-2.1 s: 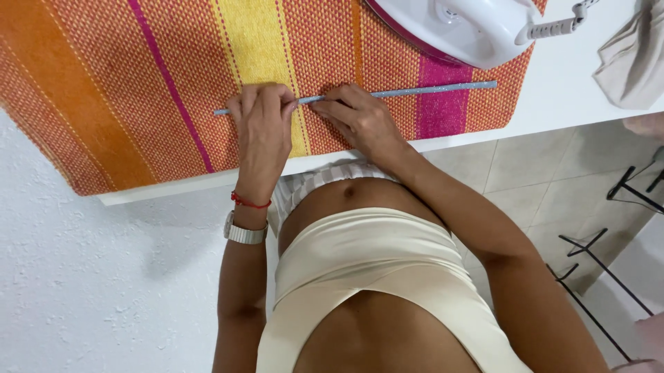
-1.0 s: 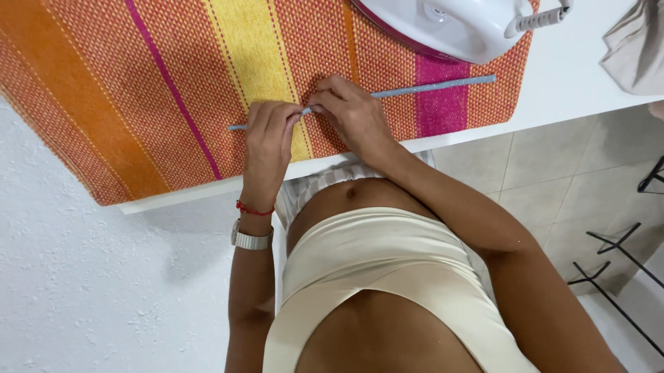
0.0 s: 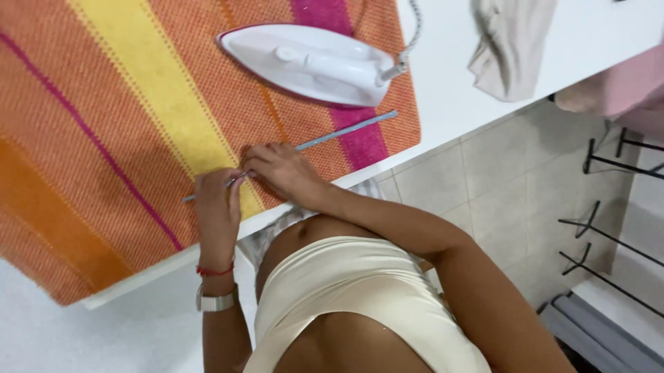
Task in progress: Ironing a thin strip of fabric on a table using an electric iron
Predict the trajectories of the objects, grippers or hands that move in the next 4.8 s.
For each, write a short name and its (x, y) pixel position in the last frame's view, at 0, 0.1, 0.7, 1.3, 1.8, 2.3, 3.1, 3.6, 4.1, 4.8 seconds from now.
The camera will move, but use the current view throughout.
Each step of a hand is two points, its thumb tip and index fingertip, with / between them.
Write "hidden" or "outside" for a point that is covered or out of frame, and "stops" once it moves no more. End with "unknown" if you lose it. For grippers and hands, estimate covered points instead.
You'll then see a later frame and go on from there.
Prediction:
right hand: (248, 173)/(247, 172) (249, 173)/(249, 171) (251, 173)/(246, 167) (275, 165)/(262, 157) (295, 177)/(274, 168) (278, 191)/(258, 181) (270, 190)/(247, 183) (265, 187)/(247, 176) (269, 186)/(249, 179) (284, 95)/(278, 68)

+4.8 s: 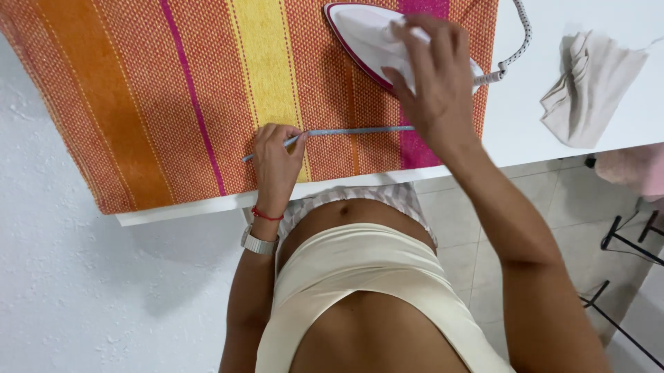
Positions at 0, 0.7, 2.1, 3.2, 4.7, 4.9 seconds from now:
thin blue-gray fabric strip: (351, 131) (343, 133) (283, 135) (267, 133) stops
white and magenta electric iron: (399, 50) (418, 133) (369, 136) (352, 137) (365, 134) (365, 134)
left hand: (307, 136)/(300, 140) (306, 136)/(300, 138) (282, 136)/(279, 138) (261, 134)/(256, 133) (265, 128)/(259, 124) (265, 129)/(253, 124)
right hand: (382, 72)/(393, 43) (417, 151)/(430, 132) (355, 162)/(374, 146) (339, 163)/(358, 146) outside outside

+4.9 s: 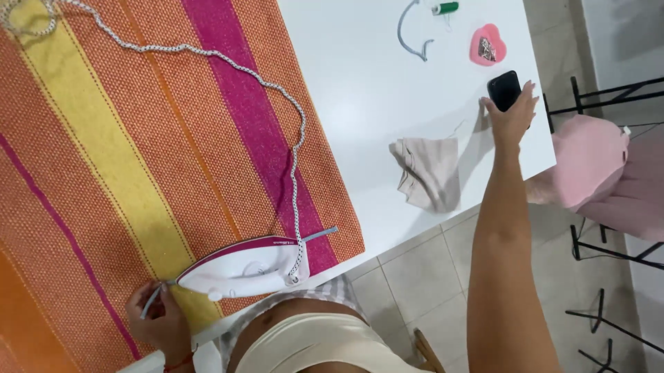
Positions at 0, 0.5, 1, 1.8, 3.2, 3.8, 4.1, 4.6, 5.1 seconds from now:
black smartphone: (507, 95) (449, 103) (348, 124) stops
right hand: (484, 96)/(532, 80) (448, 123)/(442, 86) (394, 139)/(364, 115) (343, 153)/(378, 125) (347, 149)/(355, 120) (345, 141)/(351, 115) (339, 143)/(344, 116) (344, 144)/(350, 118) (347, 149)/(353, 122)

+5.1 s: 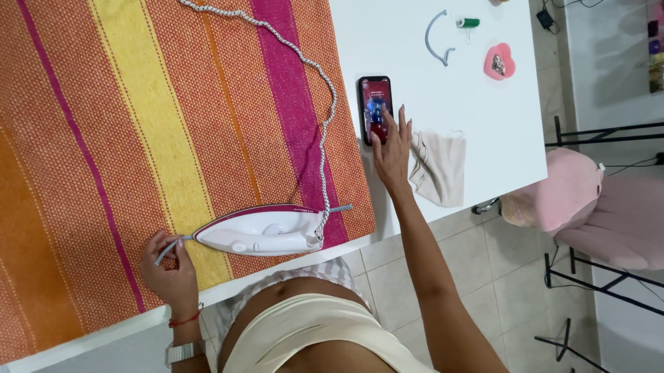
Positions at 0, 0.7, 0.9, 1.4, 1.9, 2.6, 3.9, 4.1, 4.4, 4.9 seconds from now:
thin blue-gray fabric strip: (187, 237) (187, 237) (187, 237) (187, 240) (188, 239) (249, 230) (259, 230) (260, 230) (259, 229) (240, 232)
white and magenta electric iron: (262, 230) (262, 230) (262, 230) (262, 230) (261, 231) (256, 159) stops
left hand: (178, 241)/(163, 231) (178, 239)/(162, 232) (178, 239)/(161, 232) (178, 242)/(162, 233) (180, 241)/(161, 232) (181, 240)/(160, 231) (182, 242)/(162, 233) (182, 242)/(162, 233) (181, 242)/(161, 233) (161, 248)/(135, 239)
right hand: (373, 132)/(381, 109) (381, 135)/(385, 119) (372, 127)/(378, 106) (358, 133)/(360, 111) (272, 258)/(253, 230) (252, 205)/(232, 189) (340, 232)/(347, 203) (340, 231)/(347, 203) (339, 230)/(346, 203) (318, 235)/(321, 213)

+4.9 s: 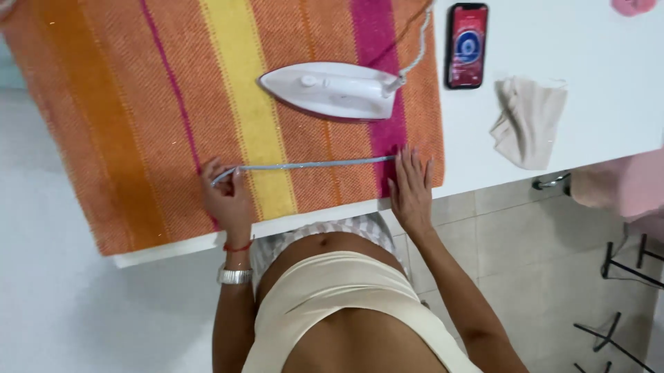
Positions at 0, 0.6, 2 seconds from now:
thin blue-gray fabric strip: (311, 165) (296, 166) (291, 167)
white and magenta electric iron: (334, 90) (334, 90) (333, 145)
left hand: (237, 171)/(216, 158) (227, 167)/(210, 156) (227, 176)/(219, 171)
right hand: (387, 179)/(393, 156) (289, 197)/(294, 166) (330, 161)/(346, 147)

